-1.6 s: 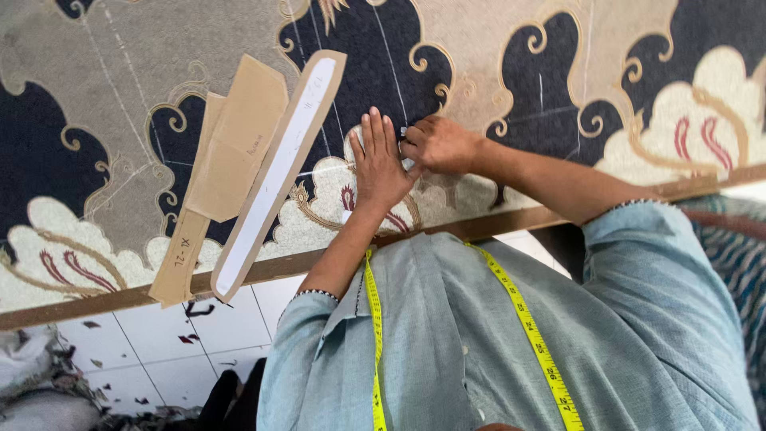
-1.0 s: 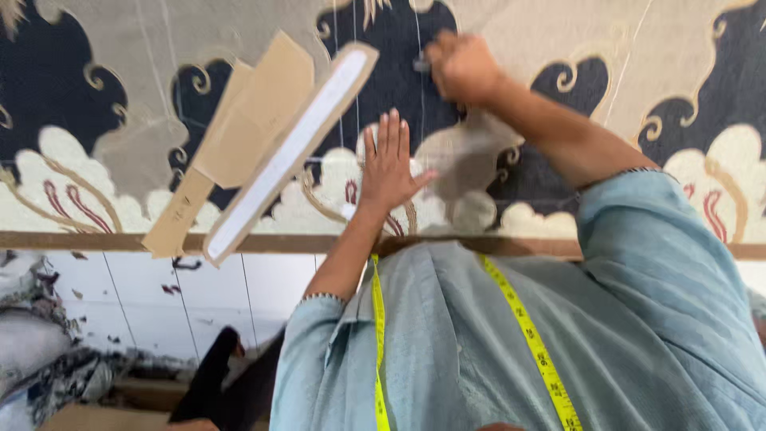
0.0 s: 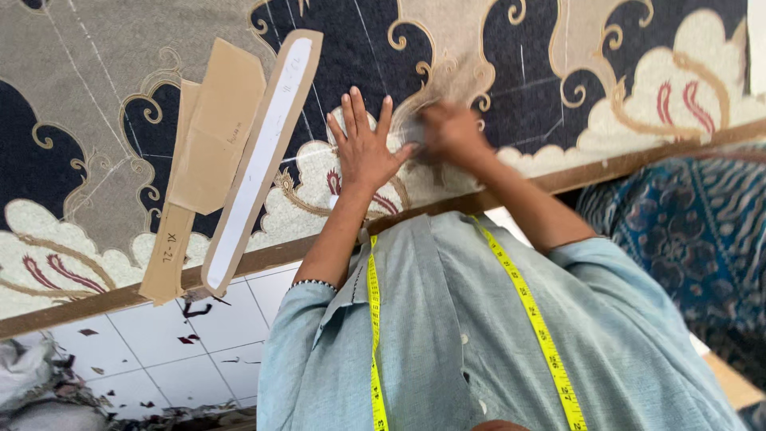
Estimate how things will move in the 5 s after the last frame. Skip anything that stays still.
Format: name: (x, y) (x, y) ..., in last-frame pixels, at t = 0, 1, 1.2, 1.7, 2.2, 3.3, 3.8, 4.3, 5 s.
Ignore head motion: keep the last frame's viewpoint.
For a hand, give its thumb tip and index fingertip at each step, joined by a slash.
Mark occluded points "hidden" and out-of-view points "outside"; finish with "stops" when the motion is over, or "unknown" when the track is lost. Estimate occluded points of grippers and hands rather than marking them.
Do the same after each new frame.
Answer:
crumpled patterned cloth scrap: (414, 129) (404, 159) (412, 142) (500, 139) (485, 149) (556, 91) (580, 39) (589, 36) (589, 33)
left hand: (413, 148)/(387, 98) (421, 178)/(381, 123) (424, 176)/(379, 126) (423, 193)/(403, 138) (424, 195)/(402, 142) (566, 138)/(538, 84) (570, 135)/(540, 81) stops
right hand: (425, 131)/(427, 119) (414, 161)/(410, 147) (414, 157)/(412, 143) (492, 160)/(491, 145) (488, 170)/(486, 154) (561, 102)/(562, 96) (583, 52)/(582, 51) (591, 46)/(592, 38) (590, 49)/(596, 37)

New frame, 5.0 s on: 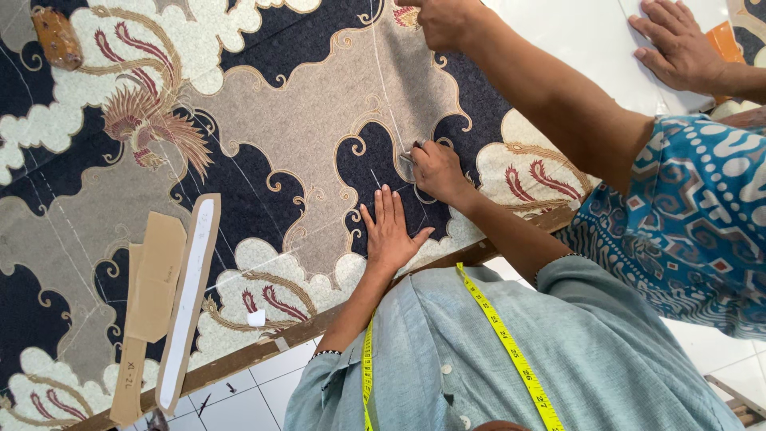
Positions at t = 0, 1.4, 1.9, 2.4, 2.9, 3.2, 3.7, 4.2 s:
crumpled patterned cloth scrap: (409, 153) hidden hidden hidden hidden outside (397, 205) (409, 191)
left hand: (432, 230)/(392, 192) (435, 231)/(395, 193) (432, 242)/(394, 202) (429, 250)/(390, 210) (429, 253)/(391, 213) (434, 250)/(395, 211) (440, 249)/(404, 212) (443, 245)/(411, 204)
right hand: (417, 163)/(415, 155) (395, 91)/(384, 66) (449, 28)/outside (542, 9)/outside outside outside (409, 211)/(401, 203) (424, 209)/(412, 192)

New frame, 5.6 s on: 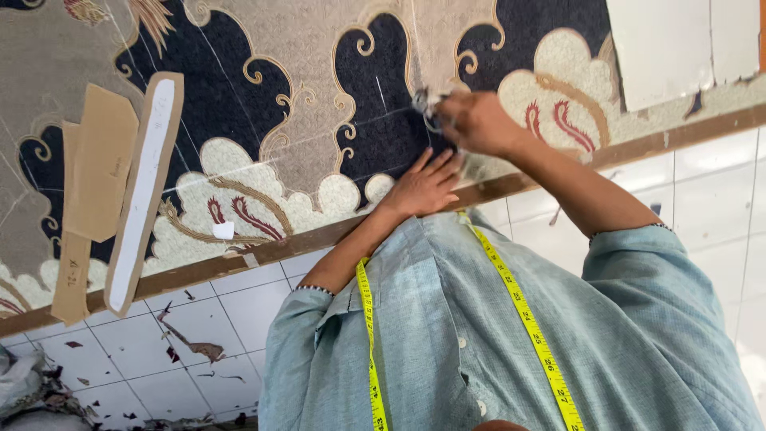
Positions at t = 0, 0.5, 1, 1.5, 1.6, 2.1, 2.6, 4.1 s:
crumpled patterned cloth scrap: (429, 108) (404, 126) (376, 77) outside outside outside outside outside
left hand: (456, 202)/(461, 171) (455, 144)/(401, 125) (459, 144)/(405, 130) (459, 150)/(405, 137) (458, 152)/(403, 137) (455, 156)/(400, 142) (454, 162)/(398, 148) (452, 170)/(398, 157)
right hand: (444, 123)/(443, 112) (424, 141)/(418, 132) (398, 87)/(393, 81) outside outside outside outside outside

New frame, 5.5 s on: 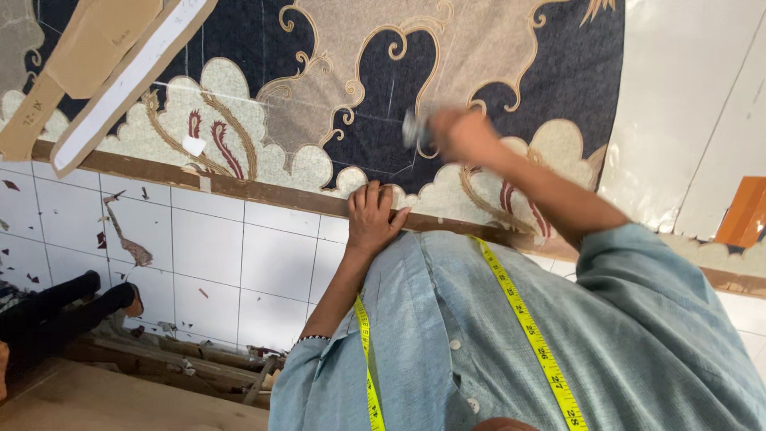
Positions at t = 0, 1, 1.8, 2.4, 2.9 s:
crumpled patterned cloth scrap: (415, 128) (275, 122) outside outside outside
left hand: (408, 209)/(389, 188) (280, 132)/(276, 131) (287, 38)/outside (302, 49)/outside (303, 51)/outside
right hand: (442, 134)/(440, 127) (281, 140)/(276, 117) outside outside outside

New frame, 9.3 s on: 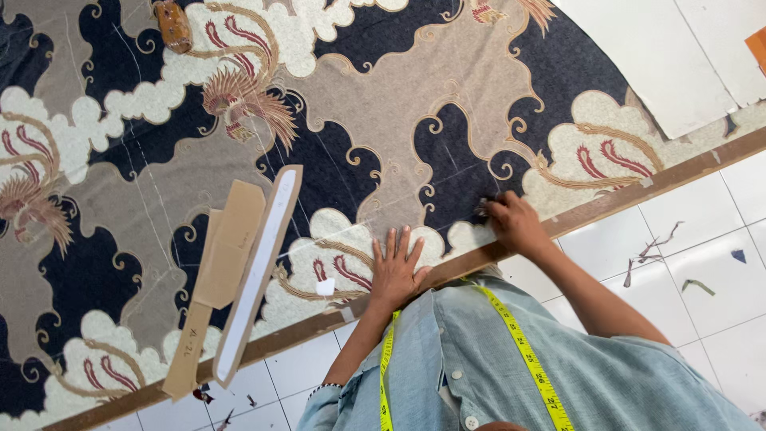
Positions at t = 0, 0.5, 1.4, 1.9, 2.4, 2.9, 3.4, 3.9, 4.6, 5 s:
crumpled patterned cloth scrap: (483, 210) (546, 170) (465, 88) (447, 49) (429, 9) (552, 154) (578, 176) (511, 137) (361, 229) (361, 229)
white tailor's chalk: (326, 287) (326, 287) (326, 287) (326, 287) (326, 287) (326, 287) (326, 287) (326, 287) (311, 300) (305, 300)
left hand: (429, 268)/(420, 239) (429, 234)/(421, 229) (488, 130)/(468, 105) (497, 128)/(472, 105) (494, 124)/(471, 99) (506, 208)/(499, 194) (482, 244)/(473, 239) (384, 258)/(380, 257) (318, 302)/(304, 295) (309, 298)/(294, 294)
right hand: (490, 222)/(484, 211) (553, 180)/(541, 167) (482, 94)/(471, 86) unknown

